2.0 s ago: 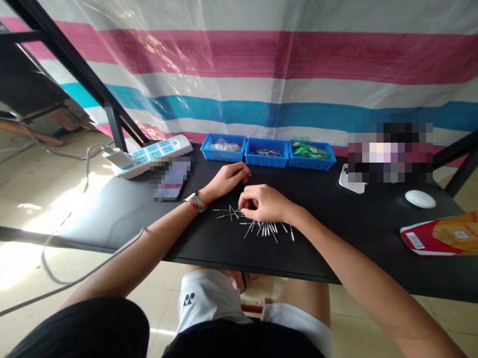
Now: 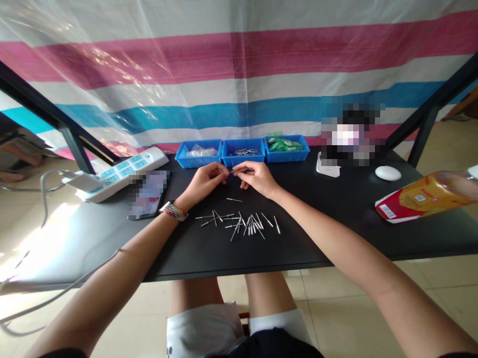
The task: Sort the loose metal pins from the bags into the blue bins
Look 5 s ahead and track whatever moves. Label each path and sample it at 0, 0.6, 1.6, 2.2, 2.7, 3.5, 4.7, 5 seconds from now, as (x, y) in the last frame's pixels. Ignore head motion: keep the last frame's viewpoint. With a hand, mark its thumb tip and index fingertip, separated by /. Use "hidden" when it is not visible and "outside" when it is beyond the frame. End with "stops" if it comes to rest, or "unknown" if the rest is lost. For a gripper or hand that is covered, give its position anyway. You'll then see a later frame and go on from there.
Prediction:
thin metal pin: (231, 172) (231, 170) (231, 171) (232, 171) (231, 170) (231, 172) (249, 144) hidden
right hand: (236, 176)/(233, 172) (232, 166)/(236, 172) (234, 168)/(238, 168) (233, 166)/(238, 171) (234, 170)/(238, 170) (234, 173)/(239, 172) (252, 147)/(253, 149) (239, 171)/(240, 174)

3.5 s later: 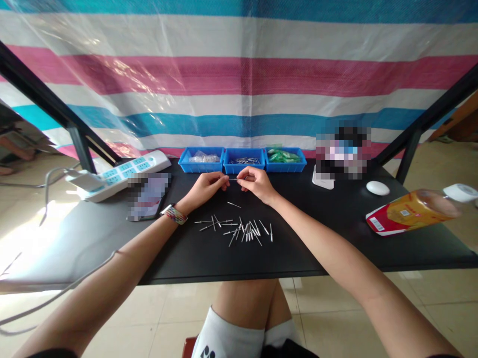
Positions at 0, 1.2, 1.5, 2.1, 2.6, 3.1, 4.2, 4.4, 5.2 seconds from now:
thin metal pin: (233, 179) (251, 154) hidden hidden hidden hidden hidden hidden hidden
thin metal pin: (235, 205) (235, 205) (235, 205) (234, 200) (233, 198) (234, 194) hidden hidden (235, 180)
left hand: (231, 178)/(227, 188) (229, 177)/(230, 190) (229, 177)/(229, 190) (228, 176)/(228, 190) (229, 176)/(228, 191) (233, 190)/(232, 189) (233, 185)/(229, 187) (235, 181)/(226, 189) (233, 185)/(228, 184)
right hand: (236, 181)/(240, 180) (254, 157)/(254, 159) (241, 179)/(241, 181) (234, 202)/(230, 201) (236, 200)/(229, 201) (235, 190)/(235, 187) (228, 198)/(233, 198) (229, 197)/(231, 200) (238, 176)/(241, 183)

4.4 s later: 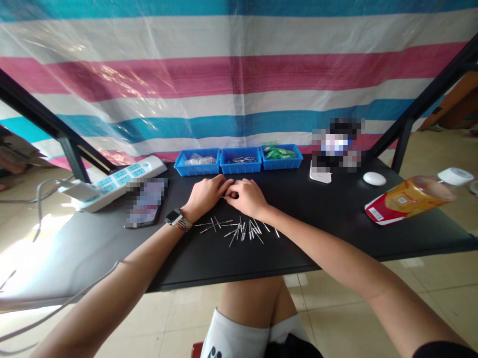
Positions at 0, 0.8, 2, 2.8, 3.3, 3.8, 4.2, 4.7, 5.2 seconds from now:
thin metal pin: hidden (231, 180) (229, 181) (246, 155) hidden hidden hidden hidden hidden
thin metal pin: hidden (227, 222) (227, 222) (227, 222) (227, 222) (225, 219) (230, 185) (231, 181) (232, 179)
left hand: (232, 181)/(224, 190) (230, 185)/(225, 185) (228, 182)/(225, 183) (223, 172)/(224, 189) (224, 173)/(224, 190) (224, 173)/(224, 189) (229, 184)/(225, 187) (230, 182)/(226, 186) (229, 180)/(225, 185)
right hand: (227, 198)/(230, 201) (234, 176)/(238, 183) (232, 179)/(234, 181) (252, 159)/(250, 159) (233, 209)/(232, 212) (233, 218)/(234, 218) (232, 187)/(236, 185) (233, 181)/(235, 179) (234, 177)/(239, 181)

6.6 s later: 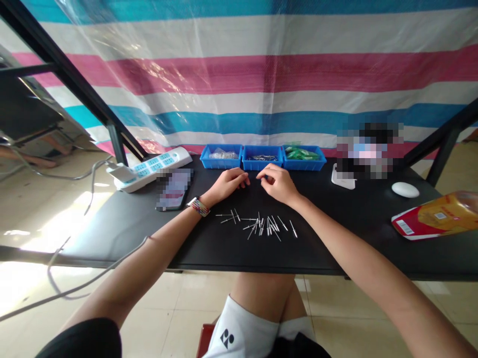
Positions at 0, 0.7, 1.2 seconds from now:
thin metal pin: (238, 215) (233, 214) (252, 182)
left hand: (251, 175)/(248, 186) (251, 178)/(250, 188) (254, 163)/(249, 180)
right hand: (264, 180)/(258, 182) (245, 212)/(236, 215) (256, 189)/(255, 183)

